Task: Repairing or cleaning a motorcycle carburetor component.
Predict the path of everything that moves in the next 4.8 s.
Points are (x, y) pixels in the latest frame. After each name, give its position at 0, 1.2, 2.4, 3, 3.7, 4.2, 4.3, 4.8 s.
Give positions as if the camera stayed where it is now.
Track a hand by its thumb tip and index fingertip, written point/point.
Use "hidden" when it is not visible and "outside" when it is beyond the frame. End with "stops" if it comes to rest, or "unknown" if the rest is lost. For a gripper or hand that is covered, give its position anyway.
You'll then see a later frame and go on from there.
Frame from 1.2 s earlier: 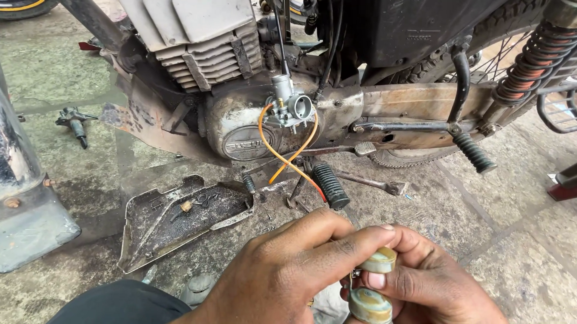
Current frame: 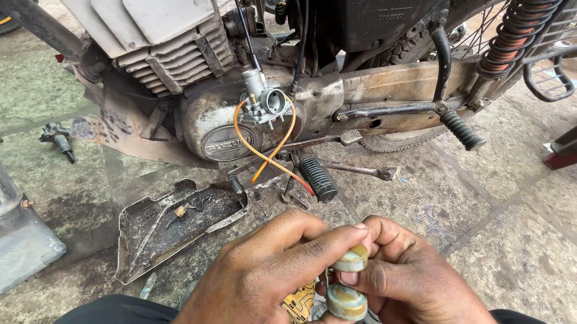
left hand: (357, 307)/(361, 231) (346, 314)/(361, 237) (330, 287)/(356, 247) (333, 286)/(356, 247) (336, 282)/(359, 244) (330, 283)/(353, 242) (330, 283)/(352, 241) (335, 286)/(355, 243)
right hand: (355, 276)/(353, 246) (358, 268)/(350, 250) (341, 268)/(337, 243) (346, 267)/(344, 252) (347, 268)/(356, 251) (343, 275)/(356, 255) (343, 276)/(356, 255) (344, 269)/(354, 251)

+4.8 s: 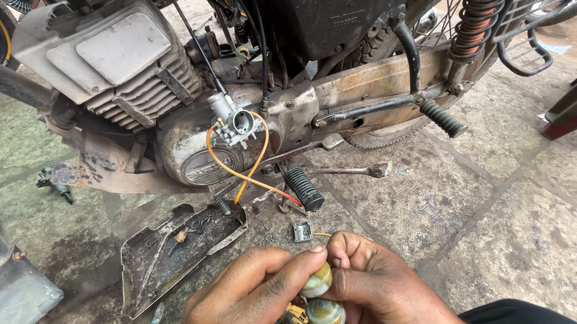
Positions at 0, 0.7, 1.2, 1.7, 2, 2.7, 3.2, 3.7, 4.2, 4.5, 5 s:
brass twin carburetor float: (319, 296) (321, 298) (328, 288) (338, 293) (337, 298) (341, 304) (348, 301) (295, 278) (251, 296) (255, 259) (278, 272)
left hand: (309, 301)/(323, 256) (309, 304)/(323, 256) (309, 307)/(319, 243) (303, 309)/(314, 252) (304, 305)/(302, 283) outside/(296, 304) (310, 321)/(318, 310) (276, 285)/(274, 277) (226, 309)/(225, 295) (238, 268)/(235, 249) (261, 271)/(260, 259)
right hand: (327, 280)/(337, 260) (329, 293)/(341, 267) (334, 278)/(340, 260) (336, 286)/(352, 257) (341, 286)/(355, 258) (365, 277)/(387, 264) (391, 303)/(400, 301) (371, 242)/(370, 229) (400, 305)/(401, 286) (482, 311)/(479, 298) outside/(491, 320)

